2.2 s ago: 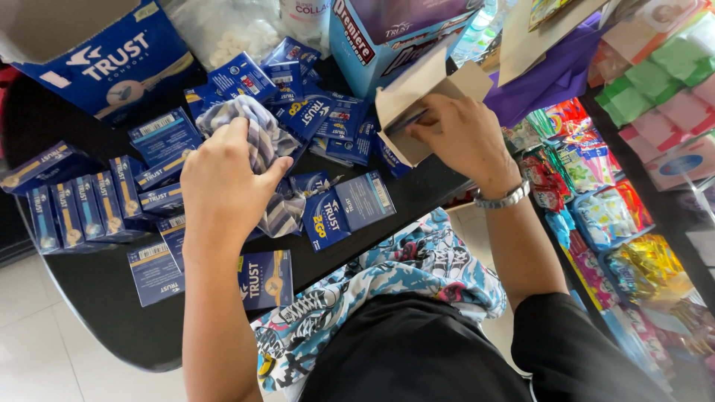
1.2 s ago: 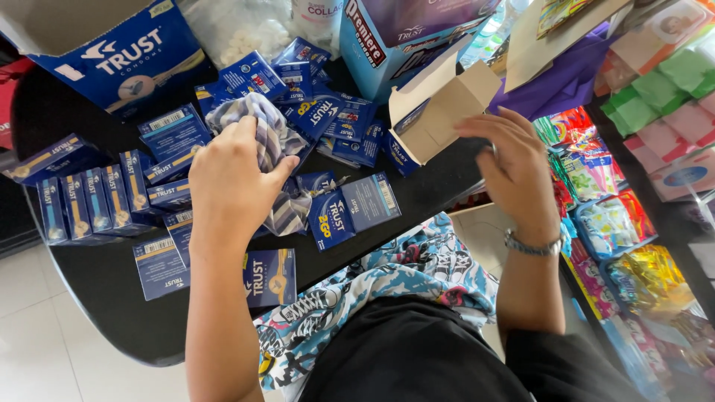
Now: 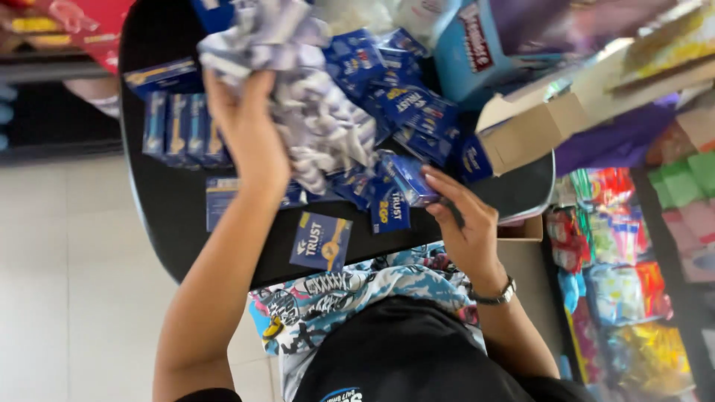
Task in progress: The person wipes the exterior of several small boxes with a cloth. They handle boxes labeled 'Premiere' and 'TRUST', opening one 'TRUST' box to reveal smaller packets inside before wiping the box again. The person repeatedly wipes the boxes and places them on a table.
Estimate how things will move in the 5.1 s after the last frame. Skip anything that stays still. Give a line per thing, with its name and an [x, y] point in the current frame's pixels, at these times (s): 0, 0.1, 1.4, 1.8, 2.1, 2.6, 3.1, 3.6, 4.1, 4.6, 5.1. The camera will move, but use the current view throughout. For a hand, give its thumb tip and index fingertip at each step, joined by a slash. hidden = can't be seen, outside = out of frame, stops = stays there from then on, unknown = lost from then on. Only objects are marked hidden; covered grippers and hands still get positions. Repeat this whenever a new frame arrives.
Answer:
purple and white striped cloth: [296, 89] [295, 87] [247, 71] [316, 57] [321, 79] [355, 72] [342, 62] [319, 63] [276, 46] [298, 43] [308, 95]
blue TRUST 2Go packet: [409, 180] [412, 166] [361, 87] hidden hidden hidden hidden hidden [333, 80] [308, 97] [325, 81]
left hand: [258, 74]/[226, 44] [270, 79]/[233, 46] [182, 20]/outside [351, 125]/[318, 70] [363, 142]/[320, 72] [338, 126]/[312, 71] [376, 153]/[345, 85] [366, 132]/[332, 67] [265, 83]/[265, 23] [243, 99]/[313, 62] [239, 95]/[328, 73]
right hand: [428, 200]/[428, 176] [422, 199]/[422, 172] [350, 104]/[351, 73] [352, 65]/[324, 55] [355, 114]/[351, 103] [352, 105]/[335, 73] [371, 76]/[326, 32] [357, 71]/[320, 68] [349, 82]/[328, 64] [330, 86]/[328, 37] [324, 87]/[329, 35]

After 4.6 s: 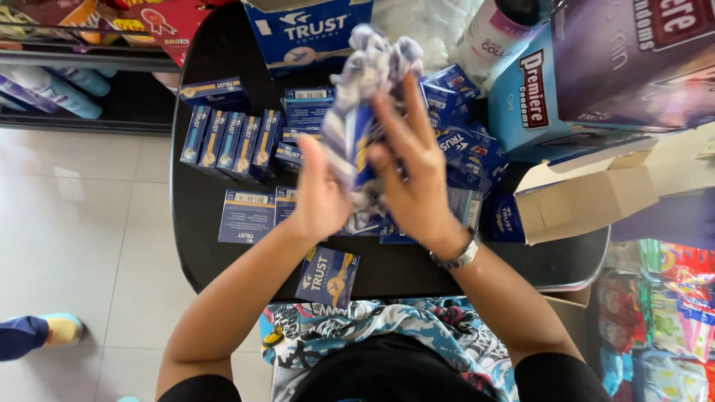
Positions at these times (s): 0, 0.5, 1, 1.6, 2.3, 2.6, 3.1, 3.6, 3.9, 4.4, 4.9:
purple and white striped cloth: [363, 89] [363, 137] [384, 166] [369, 123] [361, 101] [380, 105] [342, 112] [347, 140] [342, 132] stops
blue TRUST 2Go packet: [362, 140] [381, 128] [406, 107] [468, 92] [434, 119] [420, 130] [400, 146] [651, 231] [552, 215] [536, 198] [539, 194]
left hand: [301, 136]/[373, 106] [298, 129]/[386, 118] [303, 132]/[404, 130] [310, 163]/[388, 112] [409, 199]/[385, 110] [420, 218]/[392, 123] [389, 175]/[363, 107] [360, 149]/[314, 102] [354, 143]/[306, 101] stops
right hand: [385, 133]/[393, 91] [380, 135]/[394, 89] [407, 113]/[435, 70] [457, 104]/[481, 108] [443, 148]/[390, 117] [436, 141]/[377, 123] [389, 169]/[389, 132] [650, 231]/[694, 215] [577, 219]/[570, 202] [555, 209]/[552, 199] [541, 209]/[569, 206]

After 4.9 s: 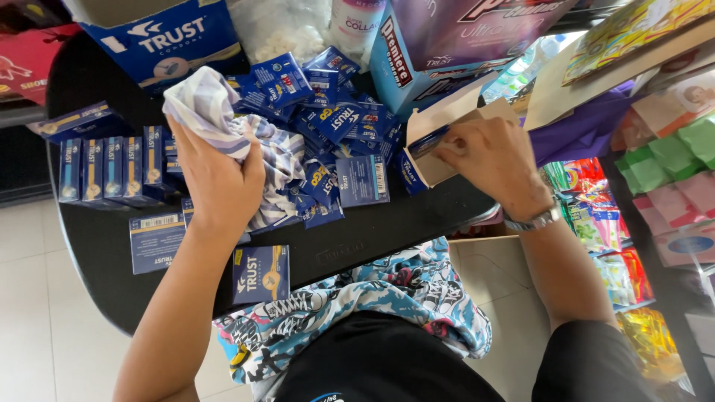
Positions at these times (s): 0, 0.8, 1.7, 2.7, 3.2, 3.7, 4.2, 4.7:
purple and white striped cloth: [235, 128] [203, 134] [263, 125] [278, 121] [286, 130] [283, 143] [298, 139] [301, 148]
blue TRUST 2Go packet: hidden hidden hidden [330, 148] [328, 136] [327, 127] [351, 161] [340, 193]
left hand: [253, 137]/[177, 107] [155, 117]/[133, 99] [324, 197]/[305, 124] [342, 219]/[318, 130] [262, 169]/[305, 154] [326, 224]/[332, 143] [352, 238]/[332, 142] [348, 235]/[334, 146]
right hand: [434, 154]/[456, 145] [319, 179]/[319, 169] [354, 132]/[283, 126] [383, 121]/[304, 119] [347, 130]/[344, 104] [358, 139]/[302, 94] [388, 141]/[305, 136] [374, 167]/[302, 162]

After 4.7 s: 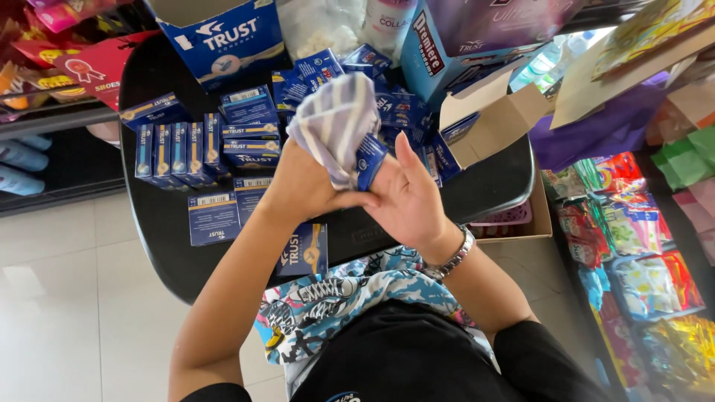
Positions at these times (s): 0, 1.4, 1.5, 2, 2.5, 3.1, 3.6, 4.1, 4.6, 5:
purple and white striped cloth: [335, 121] [342, 115] [324, 102] [306, 107] [330, 116] [338, 113] [321, 131] [318, 135] stops
blue TRUST 2Go packet: [372, 160] [369, 135] [368, 133] [346, 114] [369, 144] [434, 129] [496, 114] [461, 126] [458, 128] hidden
left hand: [378, 204]/[366, 119] [384, 212]/[372, 115] [371, 195]/[351, 101] [345, 123]/[334, 80] [373, 171]/[351, 118] [359, 166]/[357, 126] [313, 146]/[313, 124] [313, 146]/[308, 130] [318, 147]/[306, 132] [344, 151]/[304, 112]
right hand: [405, 132]/[337, 132] [409, 87]/[355, 79] [399, 102]/[350, 85] [357, 140]/[351, 118] [365, 150]/[349, 133] [367, 137]/[353, 121] [523, 117]/[520, 97] [487, 130]/[477, 123] [470, 132]/[476, 121] [438, 125]/[450, 120]

